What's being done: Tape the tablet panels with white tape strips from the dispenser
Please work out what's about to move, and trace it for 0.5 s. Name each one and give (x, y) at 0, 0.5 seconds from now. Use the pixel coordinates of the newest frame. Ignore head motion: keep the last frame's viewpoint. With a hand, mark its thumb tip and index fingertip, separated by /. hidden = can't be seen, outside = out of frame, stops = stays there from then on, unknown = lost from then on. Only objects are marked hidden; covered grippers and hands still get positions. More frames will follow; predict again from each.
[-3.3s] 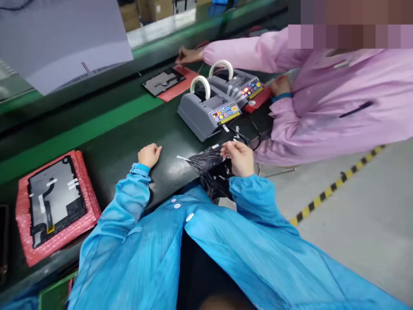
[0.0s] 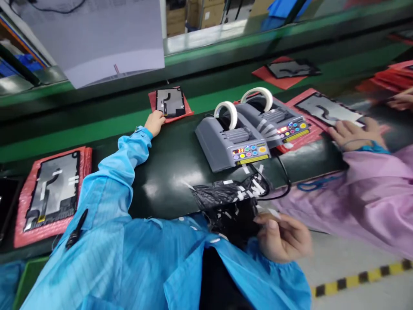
tablet panel on red bubble-wrap sleeve: (170, 102) (139, 134)
white tape strip: (274, 214) (222, 208)
left hand: (164, 120)/(165, 122) (146, 150)/(153, 150)
right hand: (266, 217)/(272, 215) (215, 213)/(221, 207)

